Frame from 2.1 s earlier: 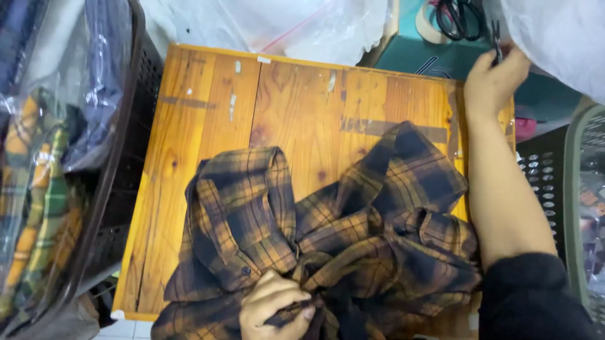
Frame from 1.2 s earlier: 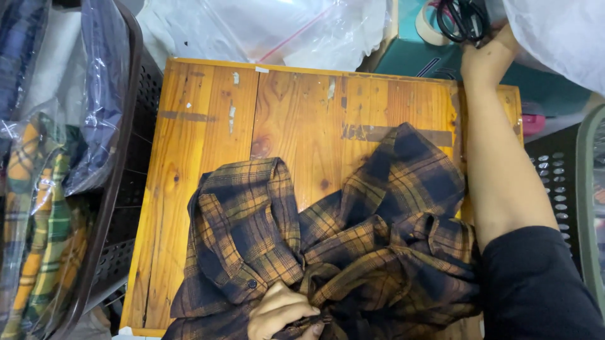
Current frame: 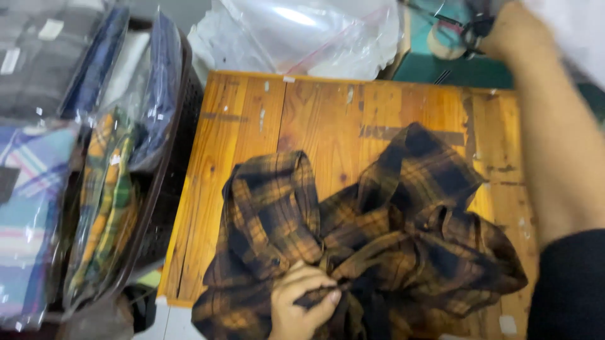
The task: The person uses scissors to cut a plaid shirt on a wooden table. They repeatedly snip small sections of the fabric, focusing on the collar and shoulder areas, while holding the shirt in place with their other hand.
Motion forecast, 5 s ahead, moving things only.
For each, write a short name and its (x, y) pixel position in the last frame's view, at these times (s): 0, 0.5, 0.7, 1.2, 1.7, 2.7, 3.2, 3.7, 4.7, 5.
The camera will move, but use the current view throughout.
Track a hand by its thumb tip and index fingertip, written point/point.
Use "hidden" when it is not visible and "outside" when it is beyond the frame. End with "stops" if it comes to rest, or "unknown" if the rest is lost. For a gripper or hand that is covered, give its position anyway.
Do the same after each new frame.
orange and navy plaid shirt: (354, 241) (353, 273) (347, 277) (351, 285) (344, 294) (347, 299) stops
large black-handled scissors: (465, 28) (534, 187) (432, 289) (412, 295) (402, 302) (394, 302) (395, 308) (394, 307) (392, 307) (390, 313)
left hand: (338, 288)/(334, 286) (343, 314)/(336, 307) (338, 316)/(334, 312) (334, 322)/(330, 317) (333, 339)/(328, 333) outside/(329, 335) stops
right hand: (483, 44)/(505, 28) (513, 259)/(504, 182) outside/(413, 269) (420, 334)/(385, 290) (407, 316)/(378, 301) (404, 315)/(375, 303) (404, 327)/(374, 312) (401, 327)/(373, 311) (402, 330)/(370, 309) (395, 337)/(367, 320)

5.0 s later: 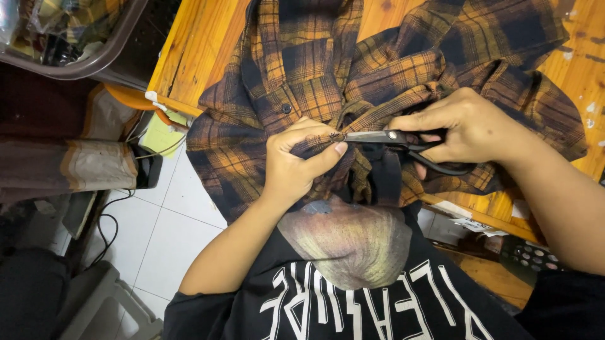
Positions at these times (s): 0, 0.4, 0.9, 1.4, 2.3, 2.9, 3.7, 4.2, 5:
large black-handled scissors: (406, 140) (406, 141) (404, 141) (402, 141) (408, 137) (410, 135) (417, 137) (585, 30) (386, 135)
left hand: (344, 144)/(339, 138) (345, 146)/(340, 138) (345, 146)/(340, 138) (347, 147)/(341, 139) (347, 149)/(344, 141) (345, 163)/(334, 162) (347, 167)/(335, 151) (352, 160)/(346, 152) (366, 164)/(336, 153)
right hand: (405, 160)/(381, 128) (408, 161)/(383, 126) (405, 163)/(378, 128) (402, 162)/(378, 128) (409, 165)/(380, 131) (419, 171)/(389, 122) (423, 155)/(396, 122) outside (371, 169)/(380, 126)

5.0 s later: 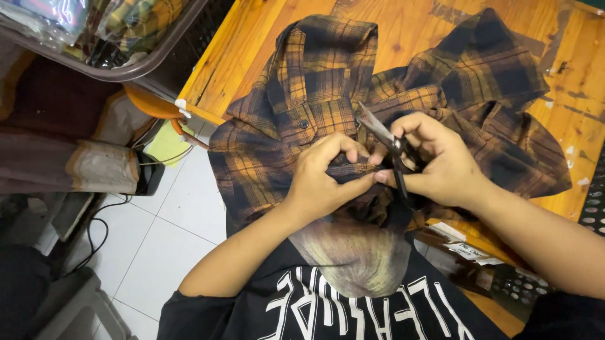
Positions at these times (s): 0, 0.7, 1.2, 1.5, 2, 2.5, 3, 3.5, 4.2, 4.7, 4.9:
orange and navy plaid shirt: (378, 118) (391, 116) (390, 116) (388, 119) (390, 118) (390, 118) (384, 119) stops
large black-handled scissors: (395, 151) (392, 151) (422, 164) (400, 166) (400, 157) (400, 152) (434, 161) (433, 174) (425, 174) (428, 170) (468, 151)
left hand: (377, 175)/(351, 163) (356, 170)/(351, 171) (362, 184)/(354, 163) (361, 177)/(357, 169) (363, 179)/(360, 178) (370, 170)/(368, 147) (360, 167)/(362, 153) (356, 163)/(352, 154) stops
right hand: (380, 180)/(391, 143) (374, 170)/(378, 141) (377, 194)/(412, 140) (363, 179)/(389, 151) (370, 169)/(384, 143) (370, 168)/(379, 138) (412, 201)/(414, 144) (442, 175)/(419, 151) (428, 169)/(415, 152) (421, 177)/(418, 154) (448, 178)/(439, 134)

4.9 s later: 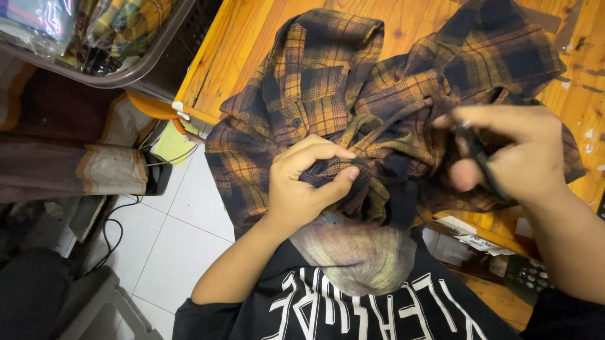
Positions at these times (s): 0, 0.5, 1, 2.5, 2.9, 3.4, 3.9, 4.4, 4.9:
orange and navy plaid shirt: (378, 115) (389, 115) (392, 120) (390, 126) (392, 125) (393, 133) (393, 131) (389, 127) (390, 127)
large black-handled scissors: (473, 146) (400, 162) (432, 131) (421, 156) (440, 162) (450, 182) (444, 171) (416, 157) (419, 169)
left hand: (355, 168)/(351, 159) (358, 165)/(362, 163) (368, 188)/(360, 162) (381, 213)/(379, 191) (370, 200)/(366, 185) (356, 195)/(357, 210) (367, 193)/(343, 186) (362, 185)/(352, 179) (354, 182)/(351, 180)
right hand: (451, 176)/(441, 129) (378, 192)/(384, 153) (397, 151)/(404, 120) (388, 187)/(397, 165) (384, 199)/(413, 160) (393, 195)/(428, 181) (387, 181)/(414, 161) (367, 195)/(397, 146) (374, 173)/(393, 155)

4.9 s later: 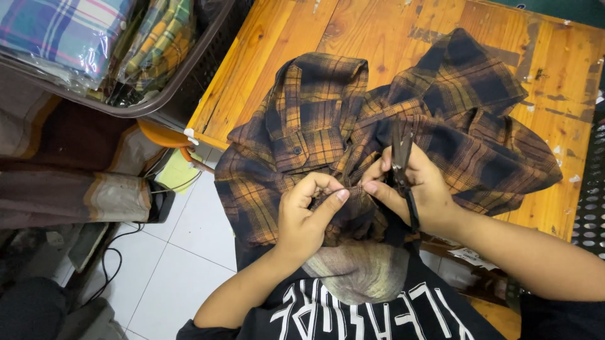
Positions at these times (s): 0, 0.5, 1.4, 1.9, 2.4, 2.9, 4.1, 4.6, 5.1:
orange and navy plaid shirt: (374, 142) (372, 140) (362, 142) (364, 146) (371, 147) (376, 148) stops
large black-handled scissors: (402, 178) (397, 172) (420, 198) (400, 246) (389, 239) (387, 236) (400, 231) (403, 244) (402, 244)
left hand: (346, 189)/(343, 189) (360, 202)/(352, 191) (344, 193)/(346, 194) (349, 210)/(354, 208) (350, 221)/(353, 210) (348, 208)/(353, 210) (347, 205)/(350, 210) (348, 213)/(352, 213) (341, 209)/(348, 211)
right hand: (364, 183)/(379, 166) (364, 191)/(375, 164) (408, 233)/(397, 195) (396, 283)/(386, 235) (367, 285)/(383, 222) (361, 277)/(383, 218) (376, 272)/(389, 223) (381, 278)/(400, 233) (381, 272)/(400, 231)

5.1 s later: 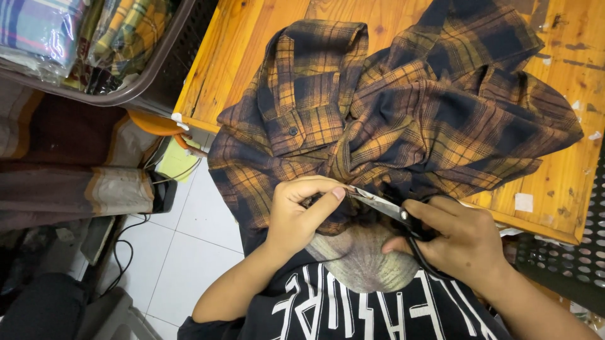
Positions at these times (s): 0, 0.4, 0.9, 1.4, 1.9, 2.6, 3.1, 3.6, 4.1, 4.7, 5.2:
large black-handled scissors: (408, 221) (408, 223) (405, 225) (405, 224) (410, 223) (405, 222) (404, 221) (404, 221) (405, 221) (404, 220) (455, 224)
left hand: (342, 189)/(349, 191) (343, 190)/(349, 193) (342, 191)/(347, 194) (342, 190)/(347, 195) (341, 189)/(346, 193) (342, 190)/(347, 193) (341, 190)/(346, 195) (341, 189)/(346, 194) (344, 192)/(349, 195) (343, 191)/(348, 197) (358, 203)/(356, 192)
right hand: (387, 251)/(406, 208) (386, 253)/(406, 212) (384, 252)/(404, 213) (384, 256)/(401, 216) (386, 265)/(406, 215) (382, 255)/(403, 211) (382, 251)/(401, 213) (386, 250)/(401, 213) (382, 258)/(400, 218) (387, 249)/(401, 212) (461, 251)/(449, 211)

